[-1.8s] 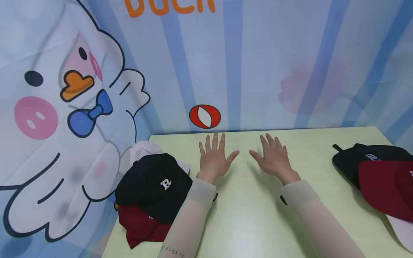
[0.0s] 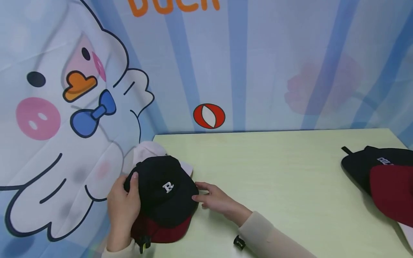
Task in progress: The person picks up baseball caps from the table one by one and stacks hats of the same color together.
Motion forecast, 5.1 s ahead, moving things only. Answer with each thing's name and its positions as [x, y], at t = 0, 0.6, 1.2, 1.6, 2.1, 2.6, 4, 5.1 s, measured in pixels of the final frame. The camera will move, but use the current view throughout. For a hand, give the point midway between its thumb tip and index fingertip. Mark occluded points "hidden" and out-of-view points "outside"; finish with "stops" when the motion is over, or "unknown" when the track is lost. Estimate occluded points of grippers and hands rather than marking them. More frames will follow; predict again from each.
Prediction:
black cap with letter R: [161, 190] [174, 185] [216, 189] [227, 192] [230, 181] [224, 170] [216, 155] [213, 157]
left hand: [140, 171] [156, 155] [204, 155] [212, 156] [211, 143] [206, 138] [208, 142] [198, 149]
right hand: [194, 185] [201, 177] [222, 146] [236, 155] [245, 147] [236, 140] [235, 136] [222, 152]

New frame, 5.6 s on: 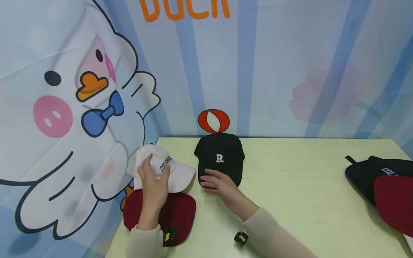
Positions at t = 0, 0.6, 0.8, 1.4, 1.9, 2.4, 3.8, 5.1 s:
pale pink Colorado cap: [163, 168] [162, 169] [162, 170] [164, 164] [186, 164] [218, 177] [275, 170] [270, 167]
left hand: [164, 157] [143, 160] [145, 158] [147, 147] [166, 140] [206, 146] [250, 139] [250, 141]
right hand: [205, 170] [195, 177] [194, 176] [196, 174] [216, 165] [235, 146] [290, 142] [279, 141]

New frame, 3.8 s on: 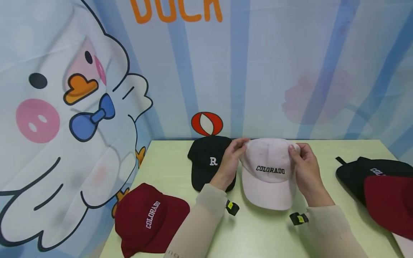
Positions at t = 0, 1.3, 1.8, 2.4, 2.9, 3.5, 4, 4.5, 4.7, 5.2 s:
dark red Colorado cap: [150, 219] [150, 219] [150, 219] [150, 219] [150, 219] [150, 219] [150, 219] [156, 218] [158, 217] [170, 200]
left hand: [244, 141] [244, 144] [241, 146] [228, 154] [200, 162] [154, 174] [129, 191] unknown
right hand: [283, 144] [273, 143] [276, 141] [252, 152] [220, 174] [200, 193] [193, 203] [190, 208] [191, 208] [200, 199]

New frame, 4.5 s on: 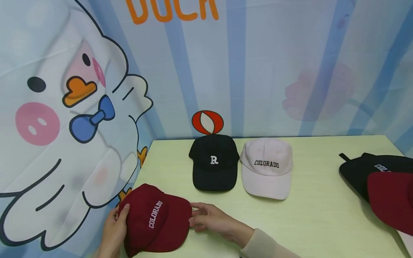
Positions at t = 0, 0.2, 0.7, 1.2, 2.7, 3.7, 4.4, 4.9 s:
dark red Colorado cap: [154, 217] [156, 216] [166, 199] [203, 192] [298, 191] [331, 176] [313, 169] [305, 167]
right hand: [191, 206] [192, 207] [200, 198] [222, 173] [307, 157] [341, 146] [322, 134] [316, 137]

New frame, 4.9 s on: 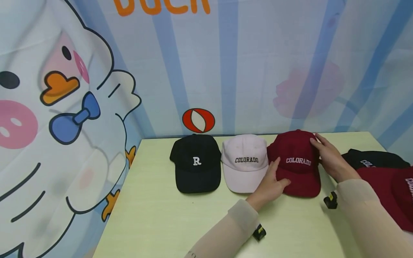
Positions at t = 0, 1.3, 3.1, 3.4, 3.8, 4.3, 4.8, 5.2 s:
dark red Colorado cap: [394, 193] [394, 193] hidden hidden hidden [355, 191] [331, 214] [323, 206]
left hand: [278, 164] [316, 174] [355, 196] [347, 196] [329, 207] [292, 186] [296, 157] [286, 156]
right hand: [305, 133] [344, 145] unknown

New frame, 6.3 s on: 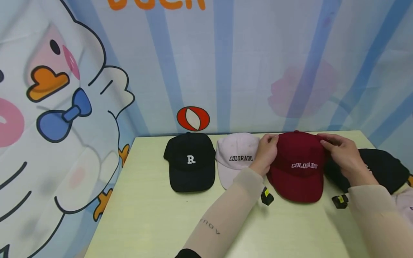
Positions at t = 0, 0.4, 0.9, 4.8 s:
left hand: [273, 135] [277, 142] [279, 147] [350, 200]

